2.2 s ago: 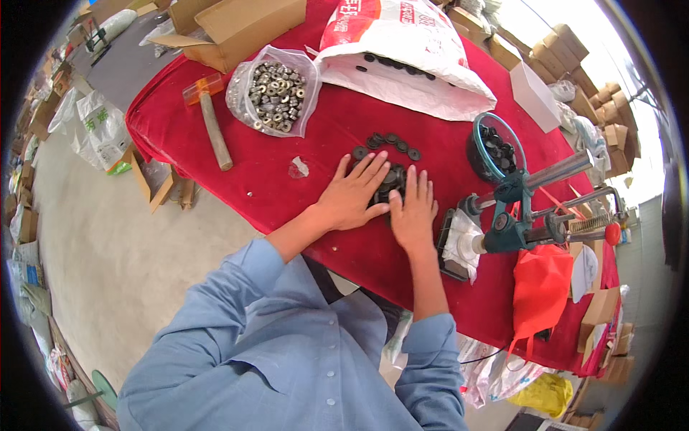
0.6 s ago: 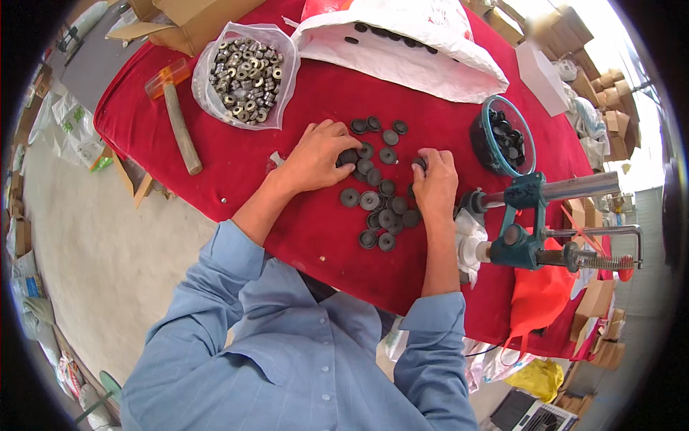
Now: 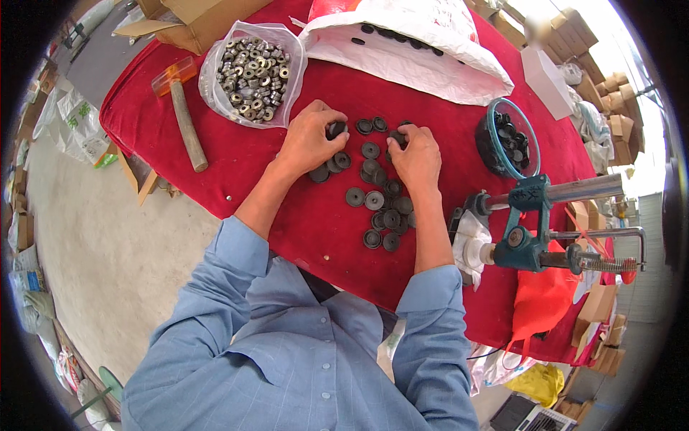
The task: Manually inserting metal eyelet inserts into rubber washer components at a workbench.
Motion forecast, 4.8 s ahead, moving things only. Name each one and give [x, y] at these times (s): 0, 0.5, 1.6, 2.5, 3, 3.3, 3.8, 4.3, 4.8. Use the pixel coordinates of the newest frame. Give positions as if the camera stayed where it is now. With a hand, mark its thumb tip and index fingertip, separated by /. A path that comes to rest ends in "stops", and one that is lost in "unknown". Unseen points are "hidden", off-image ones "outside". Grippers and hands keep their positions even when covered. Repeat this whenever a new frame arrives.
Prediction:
left hand: [345, 137]/[344, 122] [341, 131]/[339, 118] [330, 142]/[326, 127] [335, 116]/[336, 107] [339, 130]/[340, 123] [348, 138]/[349, 128] [345, 175]/[350, 157] [332, 130]/[336, 125] [335, 169]/[339, 151]
right hand: [392, 140]/[401, 129] [411, 137]/[416, 134] [367, 172]/[378, 155] [395, 149]/[395, 134] [422, 140]/[420, 127] [403, 167]/[406, 152] [382, 159]/[386, 145] [377, 178]/[382, 163] [402, 164]/[404, 155]

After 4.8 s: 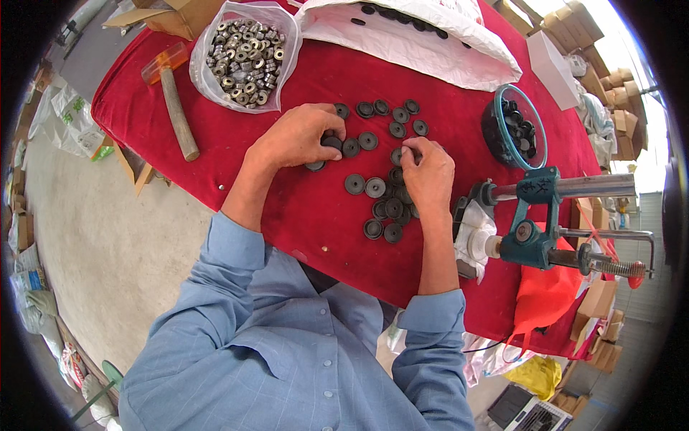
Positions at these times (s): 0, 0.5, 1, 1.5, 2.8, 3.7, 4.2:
left hand: [335, 155]/[338, 137] [314, 162]/[315, 148] [310, 174]/[314, 151] [330, 177]/[329, 153] [370, 204]/[380, 190] [316, 223]/[325, 200] [319, 220]/[328, 194]
right hand: [405, 150]/[407, 141] [363, 153]/[365, 140] [378, 182]/[386, 162] [360, 186]/[367, 162] [407, 193]/[413, 177] [414, 227]/[420, 208] [410, 237]/[424, 216]

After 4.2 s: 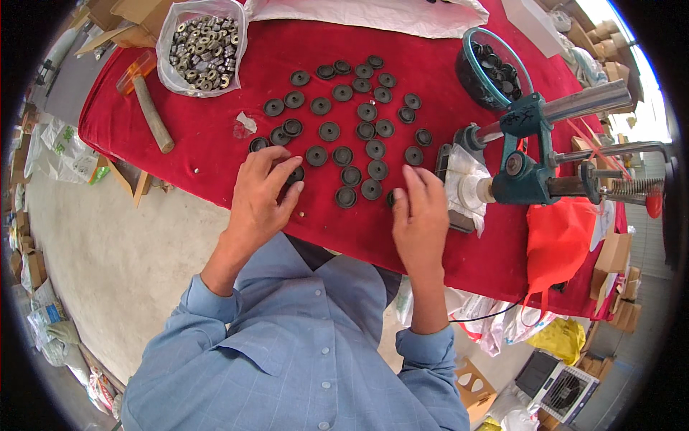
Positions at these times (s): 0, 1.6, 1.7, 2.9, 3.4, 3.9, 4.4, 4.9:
pile of black rubber washers: [349, 130] [336, 121] [336, 121] [349, 115] [344, 111] stops
left hand: [295, 188]/[299, 159] [314, 119]/[302, 72] [316, 115]/[304, 70] [315, 145]/[307, 88] [284, 154]/[276, 105] [298, 140]/[296, 100] [307, 136]/[307, 91] [280, 159]/[283, 119]
right hand: [395, 194]/[405, 169] [349, 95]/[374, 65] [343, 92]/[366, 61] [352, 161]/[377, 120] [363, 165]/[392, 126] [389, 160]/[406, 132] [395, 160]/[408, 135] [384, 180]/[382, 167]

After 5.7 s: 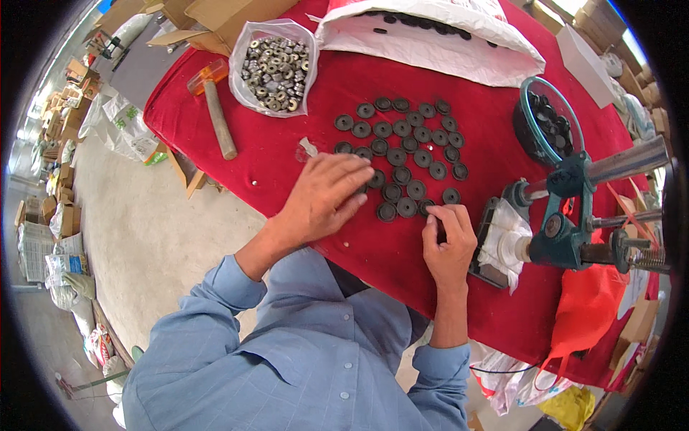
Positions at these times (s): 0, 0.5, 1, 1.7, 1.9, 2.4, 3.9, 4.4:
handful of metal inserts: hidden hidden hidden [277, 51] [280, 52] [258, 41] [436, 255] [379, 238]
left hand: [359, 199]/[372, 172] [311, 118]/[296, 107] [292, 98]/[279, 99] [300, 59]/[295, 47] [301, 57]/[297, 48] [273, 32]/[281, 36] [453, 249]/[466, 247] [385, 204]/[414, 201]
right hand: [431, 221]/[433, 209] [433, 219]/[434, 207] [430, 219]/[431, 209] [435, 217]/[436, 207] [436, 216]/[437, 206] [439, 213]/[438, 204] [465, 237]/[448, 207] [390, 221]/[385, 213]

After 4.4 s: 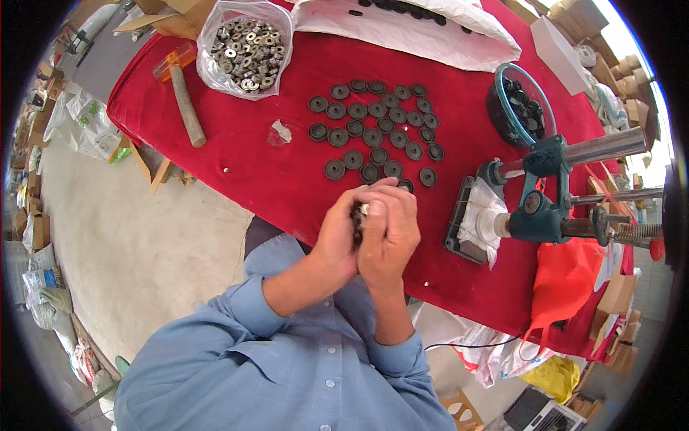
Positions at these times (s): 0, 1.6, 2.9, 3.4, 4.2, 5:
handful of metal inserts: [360, 220] [323, 217] stops
silver metal ring insert: hidden hidden hidden hidden [340, 216] [431, 177]
left hand: [364, 186]/[392, 181] [311, 191]/[339, 184] [320, 194]/[350, 191] [320, 195]/[351, 191] [316, 189]/[344, 186] [316, 194]/[345, 191]
right hand: [372, 203]/[366, 194] [385, 195]/[388, 184] [402, 172]/[401, 160] [401, 192]/[395, 170] [346, 229]/[344, 210] [435, 188]/[432, 173]

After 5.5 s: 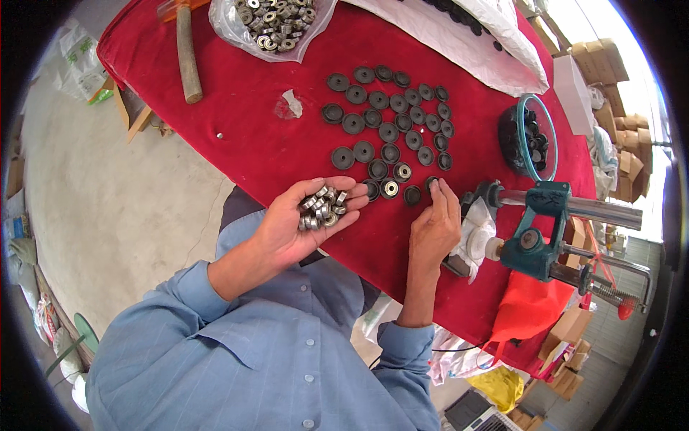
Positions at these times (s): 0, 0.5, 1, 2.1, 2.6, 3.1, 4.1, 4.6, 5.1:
handful of metal inserts: [322, 208] [319, 214] [292, 186] [298, 189] [295, 191] [287, 187] stops
silver metal ring insert: hidden [338, 204] [380, 153] [363, 157] [365, 158] [365, 158] hidden hidden hidden
silver metal ring insert: hidden hidden hidden hidden [323, 186] [345, 164] [339, 160] stops
silver metal ring insert: hidden hidden hidden hidden hidden hidden [360, 140] [355, 128] [352, 126]
left hand: [317, 179]/[350, 183] [321, 185]/[352, 181] [287, 159]/[322, 154] [292, 161]/[326, 157] [288, 160]/[321, 154] [275, 158]/[303, 153] [277, 157]/[305, 150] [282, 158]/[310, 154] [277, 155]/[304, 150]
right hand: [434, 203]/[436, 181] [341, 215]/[346, 191] [380, 159]/[383, 144] [360, 188]/[363, 158] [327, 192]/[331, 172] [343, 177]/[345, 158] [358, 149]/[365, 135] [356, 137]/[356, 124] [353, 156]/[356, 123]

